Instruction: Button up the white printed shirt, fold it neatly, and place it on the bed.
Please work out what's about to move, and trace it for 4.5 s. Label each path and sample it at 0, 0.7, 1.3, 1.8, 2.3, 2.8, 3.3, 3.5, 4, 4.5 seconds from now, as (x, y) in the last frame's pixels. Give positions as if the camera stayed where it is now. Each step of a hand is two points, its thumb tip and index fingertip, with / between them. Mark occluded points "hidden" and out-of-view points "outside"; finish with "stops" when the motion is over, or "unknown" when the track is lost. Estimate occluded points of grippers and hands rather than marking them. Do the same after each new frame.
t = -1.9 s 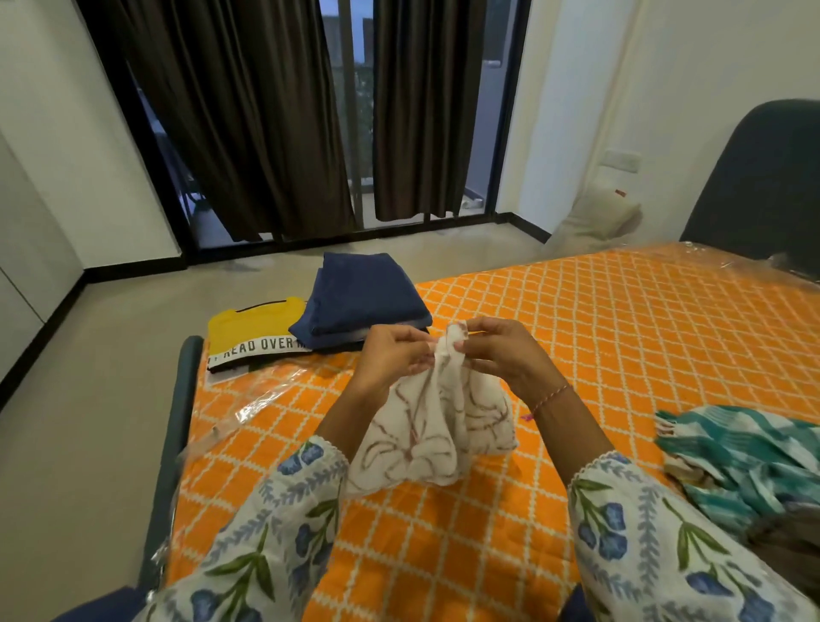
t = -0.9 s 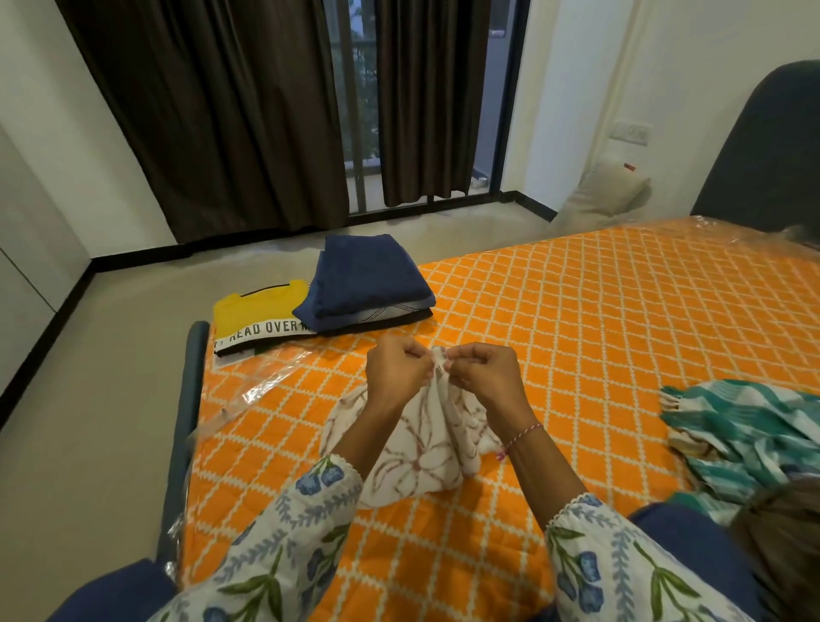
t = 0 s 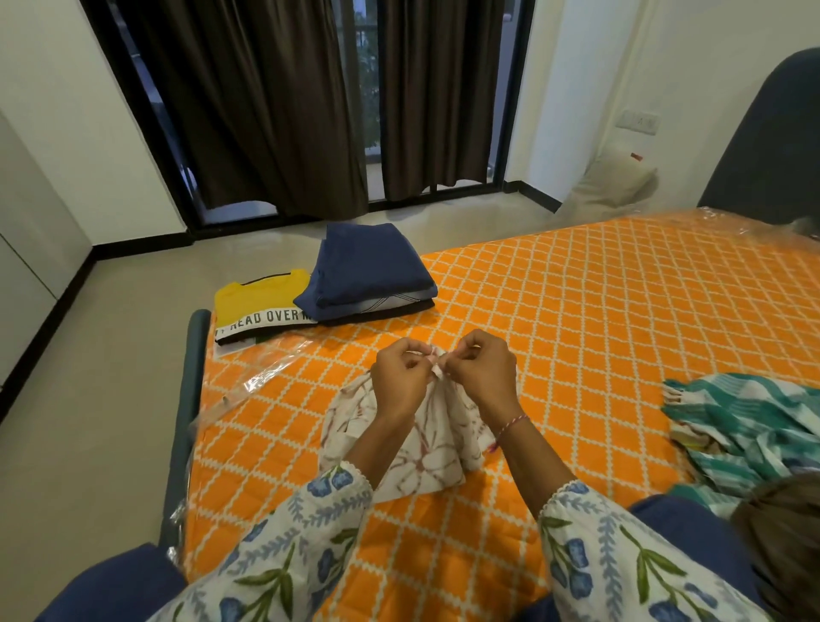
white printed shirt: (423, 432) (421, 433) (416, 427) (416, 419) (422, 413) (418, 402) (420, 415) (421, 419) (422, 423) (423, 426)
left hand: (432, 357)/(435, 353) (437, 364)/(439, 374) (442, 376)/(433, 379) (403, 370)/(416, 376) (400, 370)/(406, 364) (417, 367)/(426, 334) (421, 369)/(428, 362) (426, 368)/(427, 365) (425, 363)/(425, 370) (417, 369)/(422, 375)
right hand: (443, 361)/(454, 358) (444, 368)/(461, 365) (440, 353)/(460, 346) (426, 371)/(451, 390) (459, 378)/(458, 386) (440, 356)/(442, 352) (434, 368)/(438, 362) (436, 369)/(441, 364) (438, 375)/(438, 374) (440, 379)/(450, 380)

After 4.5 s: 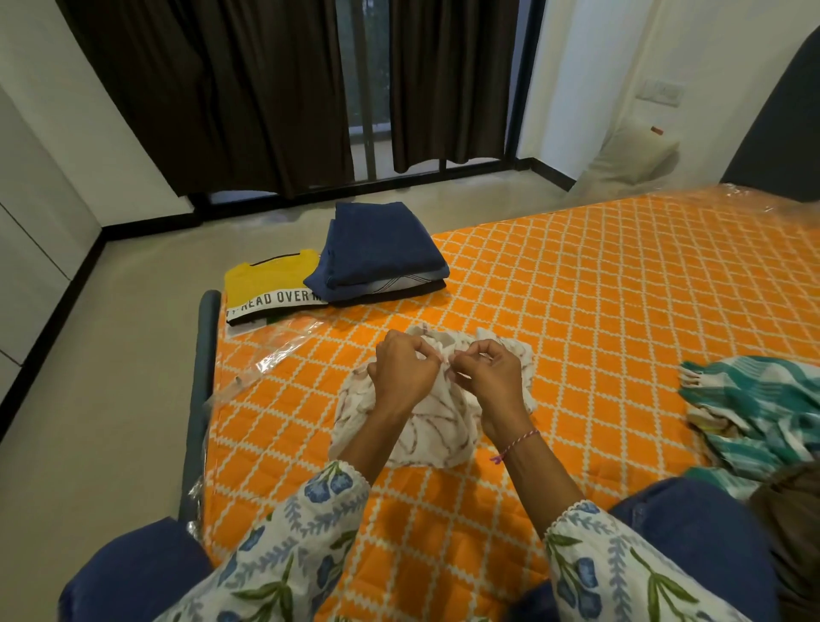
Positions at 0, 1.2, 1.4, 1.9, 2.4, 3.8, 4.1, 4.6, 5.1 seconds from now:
white printed shirt: (437, 408) (436, 413) (434, 410) (432, 415) (434, 415) (428, 409) (426, 426) (431, 440) (429, 419)
left hand: (431, 351)/(435, 357) (432, 366)/(435, 382) (445, 363)/(444, 379) (438, 353)/(423, 377) (439, 354)/(426, 372) (424, 426)/(409, 431) (413, 407)/(396, 367) (405, 356)/(392, 357) (399, 343)/(399, 336)
right hand: (455, 360)/(465, 362) (456, 363)/(462, 355) (449, 360)/(455, 352) (450, 365)/(475, 359) (447, 360)/(466, 356) (427, 406)/(422, 400) (423, 380)/(428, 372) (464, 348)/(457, 336) (470, 325)/(471, 317)

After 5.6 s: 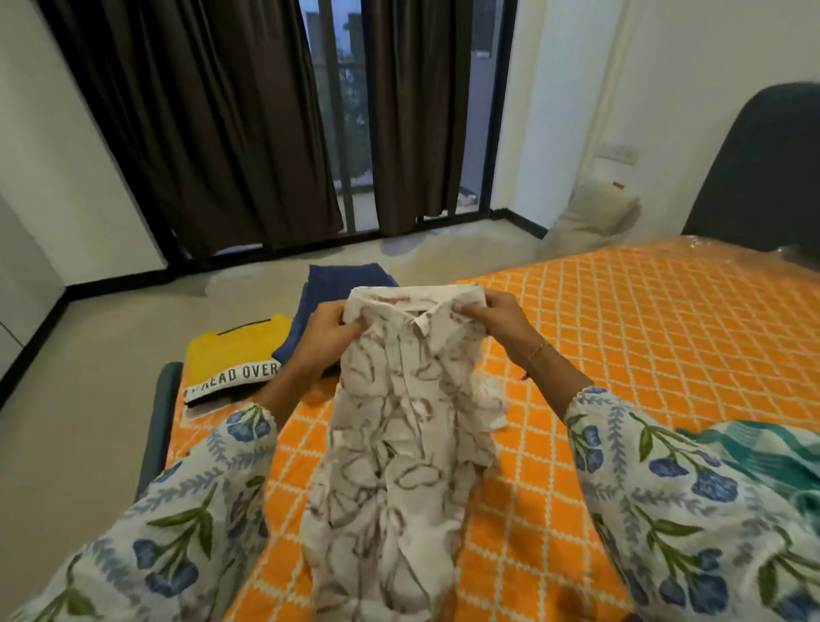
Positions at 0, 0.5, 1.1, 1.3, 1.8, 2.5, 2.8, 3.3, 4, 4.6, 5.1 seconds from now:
white printed shirt: (400, 442) (391, 393) (389, 369) (367, 387) (382, 361) (475, 326) (493, 287) (534, 304) (558, 188) (554, 342) (550, 377)
left hand: (369, 317)/(372, 317) (362, 274)/(364, 253) (333, 179)/(338, 186) (364, 152)/(368, 161) (310, 170)/(305, 192) (379, 160)/(390, 180) (428, 104)/(424, 108) (486, 164)/(500, 192) (501, 68)/(479, 49) (463, 418)/(453, 384) (446, 456)/(439, 425)
right hand: (455, 311)/(457, 306) (489, 257)/(489, 255) (530, 203)/(518, 194) (438, 336)/(428, 312) (536, 250)/(519, 243) (663, 143)/(648, 156) (727, 60)/(711, 39) (695, 173)/(677, 186) (737, 37)/(731, 14) (636, 413)/(645, 374) (638, 513)/(638, 475)

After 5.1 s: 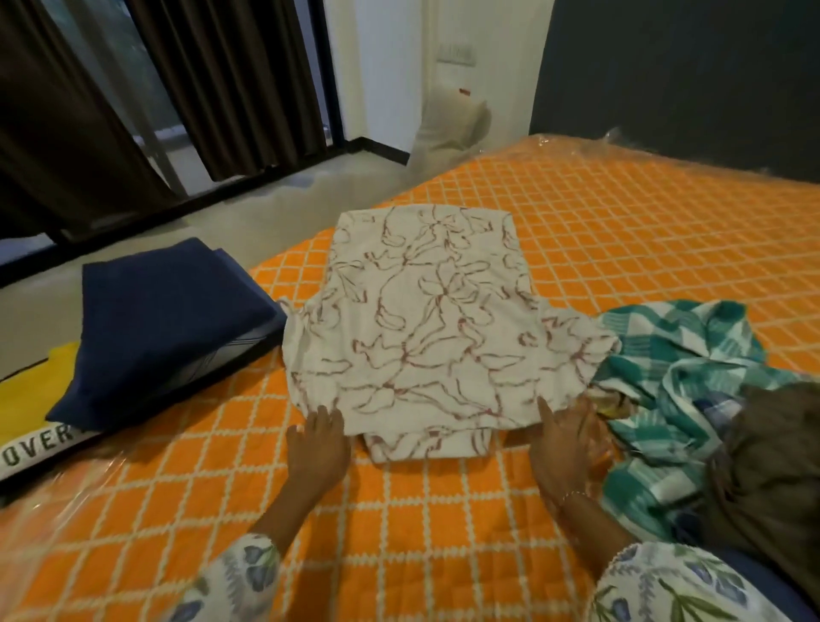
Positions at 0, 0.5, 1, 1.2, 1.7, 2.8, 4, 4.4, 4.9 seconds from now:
white printed shirt: (433, 327) (429, 339) (433, 395) (434, 406) (434, 406) (402, 412) (465, 419) (475, 432) (469, 440)
left hand: (342, 454)/(326, 418) (417, 425)/(396, 432) (426, 504)/(410, 507) (397, 471)/(372, 435) (236, 449)/(193, 454) (166, 498)/(171, 490) (390, 591)/(365, 530) (396, 618)/(360, 577) (426, 517)/(395, 472)
right hand: (547, 439)/(540, 399) (422, 438)/(428, 396) (433, 496)/(445, 475) (421, 491)/(446, 453) (308, 474)/(332, 412) (227, 540)/(261, 491) (473, 448)/(484, 425) (522, 449)/(523, 415) (429, 499)/(447, 467)

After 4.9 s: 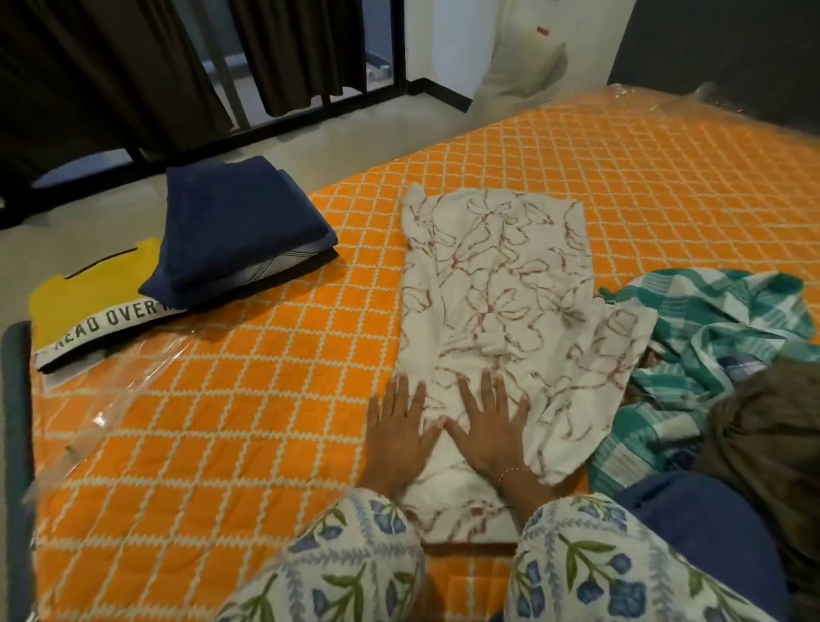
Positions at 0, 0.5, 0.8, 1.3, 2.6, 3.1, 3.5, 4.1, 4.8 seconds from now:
white printed shirt: (497, 346) (497, 346) (476, 338) (469, 298) (476, 315) (478, 337) (482, 349) (489, 356) (485, 361)
left hand: (441, 415)/(418, 382) (423, 402)/(401, 361) (402, 293)/(394, 275) (402, 228)/(402, 232) (414, 230)/(398, 214) (429, 266)/(425, 243) (437, 328)/(430, 342) (556, 365)/(536, 348) (523, 289)/(546, 324)
right hand: (446, 405)/(465, 387) (439, 395)/(451, 380) (433, 282)/(437, 276) (447, 223)/(440, 221) (466, 216)/(479, 208) (470, 265)/(474, 253) (454, 337)/(465, 350) (596, 363)/(624, 343) (553, 333)/(555, 312)

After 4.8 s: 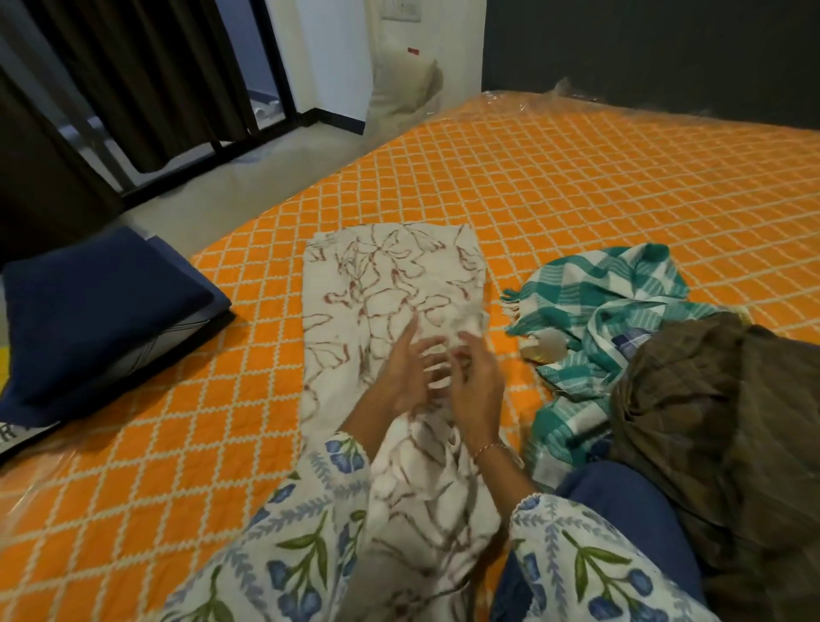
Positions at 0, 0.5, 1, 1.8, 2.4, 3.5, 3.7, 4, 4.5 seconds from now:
white printed shirt: (400, 398) (390, 408) (378, 415) (366, 420) (370, 417) (376, 333) (370, 323) stops
left hand: (420, 316)/(453, 344) (347, 398)/(341, 408) (307, 447)/(308, 411) (254, 444)/(256, 445) (358, 421)/(359, 419) (432, 287)/(425, 295) (438, 264)/(418, 270) (362, 239)/(364, 240) (356, 253)/(343, 252)
right hand: (458, 354)/(456, 332) (394, 491)/(386, 444) (358, 378)/(358, 361) (331, 489)/(350, 433) (394, 380)/(403, 364) (450, 251)/(459, 262) (435, 232)/(433, 236) (363, 212)/(362, 213) (351, 257)/(362, 240)

